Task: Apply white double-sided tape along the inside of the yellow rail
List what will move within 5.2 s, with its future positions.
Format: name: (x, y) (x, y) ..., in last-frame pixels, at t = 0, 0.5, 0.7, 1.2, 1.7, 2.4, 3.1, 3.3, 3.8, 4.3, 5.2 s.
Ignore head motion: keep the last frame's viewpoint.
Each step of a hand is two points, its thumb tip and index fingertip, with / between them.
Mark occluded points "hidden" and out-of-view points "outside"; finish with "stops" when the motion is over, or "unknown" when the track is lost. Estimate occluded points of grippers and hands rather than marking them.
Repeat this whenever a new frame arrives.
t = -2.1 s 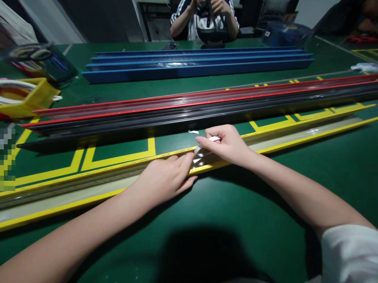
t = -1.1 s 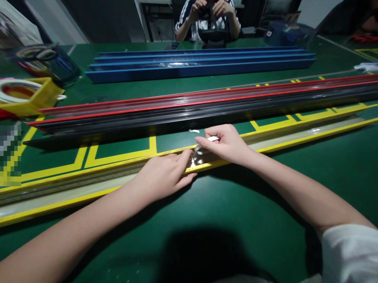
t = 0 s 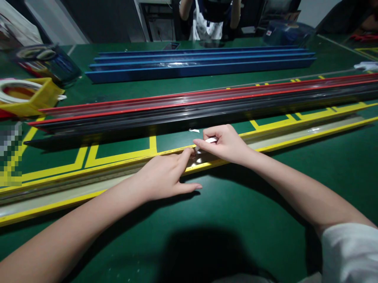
long yellow rail: (193, 160) (192, 159) (193, 159) (192, 159) (193, 159) (193, 159) (195, 159) (194, 158) (192, 160) (185, 162) (178, 162)
left hand: (201, 184)/(195, 156) (201, 188)/(197, 155) (202, 188)/(197, 156) (201, 186)/(195, 157) (200, 186)/(195, 155) (199, 184)/(196, 156) (195, 171)/(195, 162) (196, 172)/(195, 164) (194, 175)/(187, 169) (173, 180)/(166, 175) (189, 174)/(179, 170)
right hand: (195, 144)/(214, 149) (194, 145)/(213, 150) (197, 141)/(213, 149) (205, 145)/(208, 153) (201, 144)/(202, 152) (202, 138)/(206, 148) (203, 134)/(209, 147) (203, 134)/(209, 147) (202, 135)/(206, 148) stops

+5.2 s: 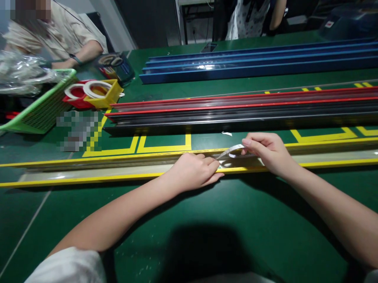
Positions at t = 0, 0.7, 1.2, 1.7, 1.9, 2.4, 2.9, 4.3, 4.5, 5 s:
left hand: (222, 175)/(211, 169) (222, 175)/(213, 169) (222, 175)/(215, 168) (226, 175)/(221, 166) (226, 176)/(223, 166) (225, 176)/(223, 166) (224, 175)/(224, 165) (236, 178)/(222, 167) (236, 178)/(224, 166) (236, 181)/(227, 165)
right hand: (242, 142)/(244, 155) (240, 143)/(244, 157) (239, 144)/(242, 157) (236, 147)/(239, 159) (236, 149)/(240, 160) (235, 154)/(234, 159) (239, 146)/(248, 156) (246, 137)/(251, 156) (244, 138)/(250, 156) (241, 141)/(245, 158)

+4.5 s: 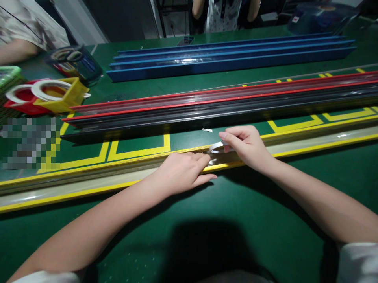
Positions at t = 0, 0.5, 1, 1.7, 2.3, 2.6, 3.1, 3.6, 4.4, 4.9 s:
white double-sided tape roll: (225, 146) (225, 147) (225, 148) (223, 148) (226, 146) (233, 145) (247, 142) stops
left hand: (216, 176)/(205, 165) (217, 179)/(208, 164) (219, 182)/(213, 161) (218, 185)/(213, 162) (217, 184)/(216, 162) (217, 182)/(214, 163) (213, 178)/(215, 161) (226, 170)/(216, 163) stops
right hand: (220, 134)/(228, 152) (217, 138)/(224, 154) (216, 142)/(223, 155) (215, 147)/(216, 156) (224, 151)/(220, 157) (232, 145)/(236, 151) (245, 136)/(259, 147) (245, 135)/(257, 148) (243, 137)/(255, 149) (242, 138)/(255, 151)

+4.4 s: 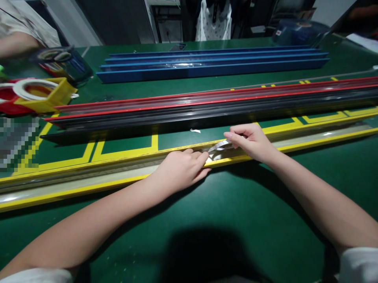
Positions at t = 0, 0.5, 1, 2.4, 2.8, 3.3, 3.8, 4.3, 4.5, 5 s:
white double-sided tape roll: (230, 143) (230, 144) (229, 144) (227, 145) (227, 148) (215, 152) (220, 149) stops
long yellow rail: (175, 161) (175, 161) (174, 161) (174, 161) (173, 162) (164, 166) stops
left hand: (209, 169)/(202, 163) (210, 170)/(204, 162) (210, 173)/(207, 161) (207, 169)/(204, 160) (205, 173)/(199, 164) (171, 180)/(162, 176) (192, 176)/(184, 170) (191, 176)/(186, 166) stops
right hand: (225, 136)/(237, 148) (224, 137)/(237, 149) (223, 140)/(235, 151) (223, 147)/(221, 150) (224, 153)/(221, 153) (212, 157)/(213, 159) (214, 152)/(214, 154) (214, 153)/(217, 155) stops

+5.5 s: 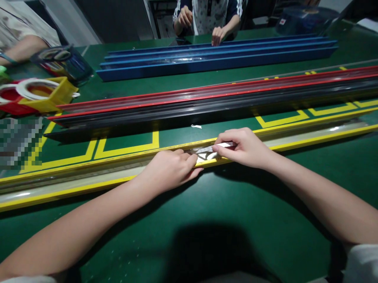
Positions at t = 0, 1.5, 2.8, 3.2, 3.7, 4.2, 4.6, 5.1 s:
white double-sided tape roll: (223, 146) (222, 148) (222, 144) (224, 143) (228, 138) (236, 135) (236, 136) (232, 137)
left hand: (201, 170)/(190, 164) (202, 170)/(198, 151) (203, 176)/(202, 150) (203, 177)/(202, 151) (203, 175)/(201, 154) (209, 165)/(204, 154) stops
right hand: (214, 150)/(218, 153) (214, 151)/(216, 152) (217, 143)/(216, 147) (217, 146)/(224, 148) (217, 140)/(234, 144) (222, 131)/(241, 141) (236, 115)/(241, 141) (237, 114)/(237, 140)

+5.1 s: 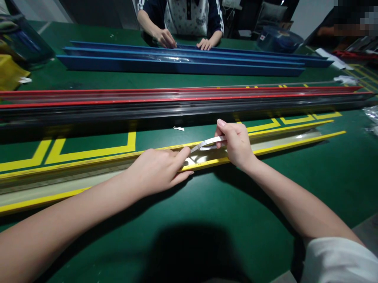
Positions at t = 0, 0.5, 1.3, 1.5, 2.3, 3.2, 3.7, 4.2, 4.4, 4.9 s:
white double-sided tape roll: (213, 142) (213, 144) (210, 145) (210, 144) (209, 140) (224, 136) (224, 137) stops
left hand: (192, 170)/(184, 159) (191, 170)/(187, 158) (194, 174)/(190, 157) (194, 181)/(192, 157) (194, 181)/(194, 156) (193, 177)/(192, 159) (201, 168)/(194, 156) (206, 172)/(195, 157) (206, 173)/(196, 157) (205, 173)/(199, 155)
right hand: (218, 120)/(218, 145) (215, 122)/(216, 145) (211, 125)/(213, 146) (209, 128)/(211, 146) (209, 129)/(206, 140) (225, 117)/(241, 132) (224, 119)/(240, 131) (221, 120)/(239, 132) (221, 121)/(239, 133) (219, 121)/(237, 135)

